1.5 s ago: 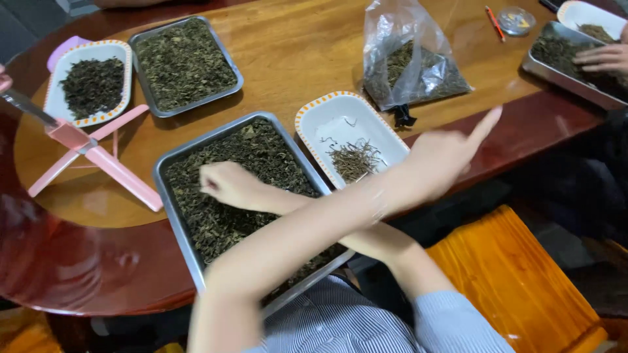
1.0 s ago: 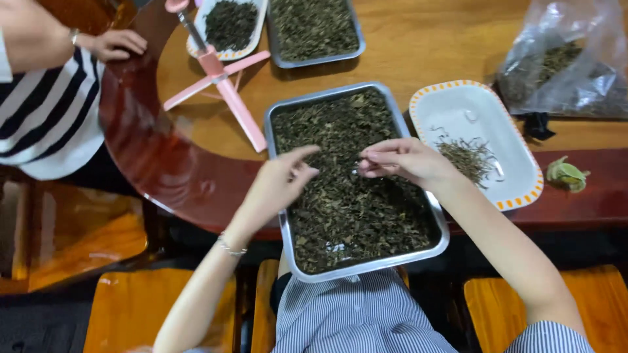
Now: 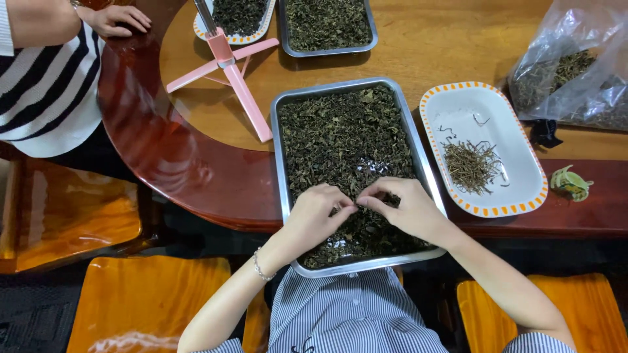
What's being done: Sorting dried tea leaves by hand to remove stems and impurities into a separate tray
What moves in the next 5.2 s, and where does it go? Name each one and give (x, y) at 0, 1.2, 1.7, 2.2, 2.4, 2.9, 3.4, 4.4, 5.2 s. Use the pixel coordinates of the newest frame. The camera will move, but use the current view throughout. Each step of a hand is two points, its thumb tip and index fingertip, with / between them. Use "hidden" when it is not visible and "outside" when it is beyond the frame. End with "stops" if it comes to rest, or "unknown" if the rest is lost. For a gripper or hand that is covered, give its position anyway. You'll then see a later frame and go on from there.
left hand: (354, 207)/(352, 209) (338, 198)/(340, 194) (315, 173)/(318, 167) (315, 171)/(319, 166) (313, 165)/(316, 158) (352, 163)/(354, 156) (341, 188)/(349, 178) (346, 215)/(349, 192) (346, 217)/(348, 201)
right hand: (358, 201)/(357, 196) (314, 150)/(319, 150) (314, 131)/(319, 132) (313, 129)/(317, 133) (326, 127)/(323, 128) (357, 161)/(357, 156) (399, 166)/(390, 162) (422, 185)/(411, 168) (352, 177)/(346, 177)

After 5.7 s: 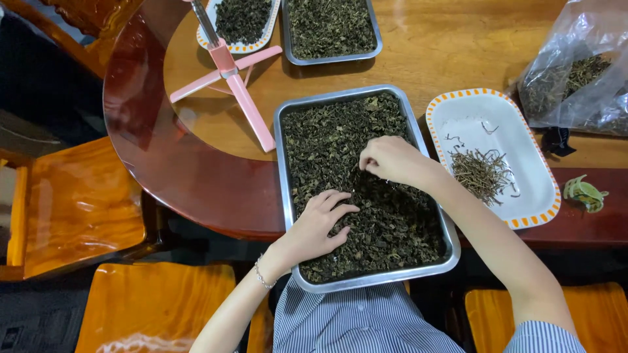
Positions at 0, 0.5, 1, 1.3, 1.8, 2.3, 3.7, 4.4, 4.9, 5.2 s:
left hand: (348, 229)/(356, 212) (347, 231)/(358, 209) (349, 209)/(341, 191) (338, 193)/(335, 181) (315, 128)/(319, 121) (334, 120)/(331, 117) (370, 141)/(373, 140) (361, 205)/(364, 187) (344, 204)/(350, 183) (325, 178)/(327, 147)
right hand: (366, 166)/(366, 171) (344, 165)/(344, 163) (320, 139)/(327, 143) (318, 140)/(327, 144) (358, 150)/(357, 152) (384, 170)/(378, 169) (374, 149)/(376, 147) (476, 154)/(472, 153) (351, 124)/(351, 124) (337, 146)/(336, 136)

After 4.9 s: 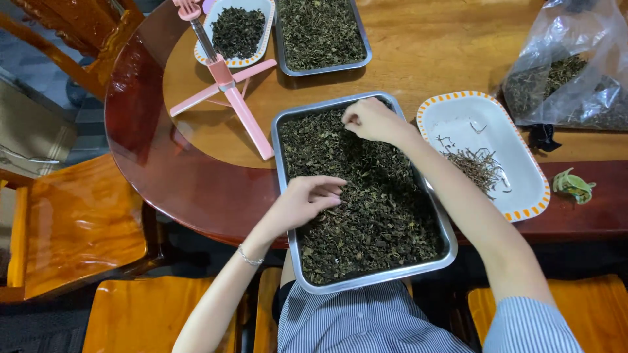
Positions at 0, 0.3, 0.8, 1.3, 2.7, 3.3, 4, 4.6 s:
left hand: (341, 203)/(346, 182) (321, 180)/(322, 150) (344, 191)/(337, 150) (346, 178)/(352, 154) (326, 191)/(324, 155) (339, 188)/(339, 161) (344, 191)/(347, 180) (337, 179)/(338, 174)
right hand: (344, 127)/(345, 128) (331, 149)/(331, 140) (375, 174)/(376, 144) (362, 176)/(358, 156) (333, 184)/(339, 182) (355, 175)/(349, 172) (453, 167)/(456, 163) (363, 183)/(363, 180)

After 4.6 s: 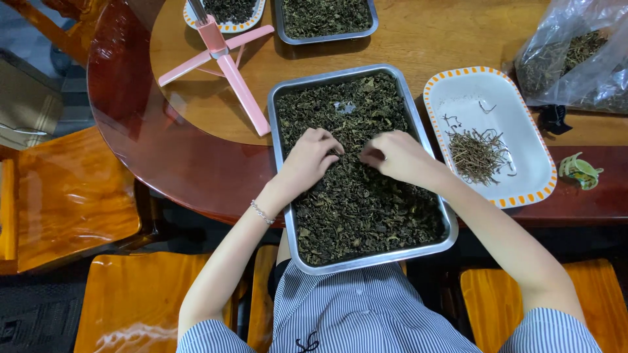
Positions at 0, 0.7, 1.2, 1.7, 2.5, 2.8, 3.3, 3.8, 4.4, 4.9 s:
handful of dried tea leaves: hidden hidden hidden hidden hidden (368, 214) (363, 186) (363, 164) (350, 173) (346, 176)
left hand: (337, 157)/(339, 152) (333, 163)/(335, 157) (336, 162)/(335, 158) (338, 167)/(338, 161) (346, 180)/(338, 175) (362, 238)/(356, 181) (365, 211)/(362, 162) (349, 180)/(349, 150) (356, 166)/(363, 154) (347, 153)/(355, 155)
right hand: (365, 162)/(365, 159) (351, 164)/(354, 162) (354, 162)/(359, 165) (369, 172)/(368, 166) (392, 202)/(392, 180) (396, 245)/(379, 177) (374, 205)/(366, 165) (372, 175)/(371, 152) (385, 166)/(374, 157) (367, 177)/(362, 172)

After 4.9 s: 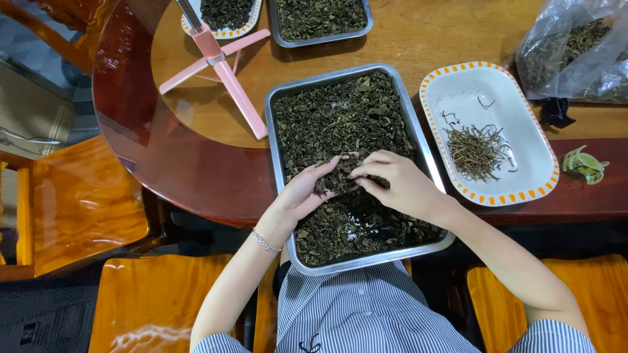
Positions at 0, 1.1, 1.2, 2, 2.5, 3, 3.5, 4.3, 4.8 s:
left hand: (339, 155)/(348, 157) (339, 152)/(361, 161) (339, 152)/(363, 160) (337, 154)/(364, 156) (326, 147)/(364, 152) (319, 143)/(369, 153) (330, 150)/(370, 157) (319, 144)/(370, 150) (317, 144)/(370, 151)
right hand: (359, 179)/(353, 174) (361, 176)/(361, 176) (361, 176)/(361, 176) (426, 155)/(424, 147) (465, 145)/(465, 134) (347, 194)/(345, 185) (338, 199)/(333, 192) (369, 184)/(366, 183) (359, 186)/(352, 183)

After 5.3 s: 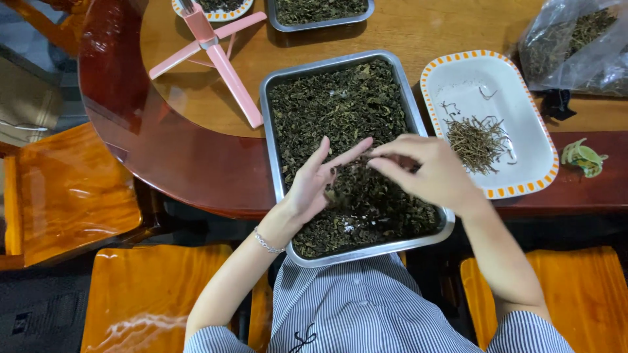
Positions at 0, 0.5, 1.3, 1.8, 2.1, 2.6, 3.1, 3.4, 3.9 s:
handful of dried tea leaves: hidden hidden (358, 164) (348, 161) (338, 156) (343, 166) (334, 175) (333, 181) (343, 172)
left hand: (319, 133)/(373, 141) (351, 185)/(348, 144) (377, 191)/(364, 127) (353, 176)/(350, 153) (361, 173)/(353, 153) (370, 183)/(365, 165) (352, 182)/(353, 169) (346, 176)/(345, 169) (348, 165)/(358, 150)
right hand: (375, 165)/(368, 156) (407, 182)/(406, 156) (360, 156)/(363, 148) (352, 178)/(353, 152) (358, 164)/(373, 168) (350, 164)/(345, 149) (342, 168)/(337, 161) (347, 166)/(342, 162) (369, 156)/(364, 152)

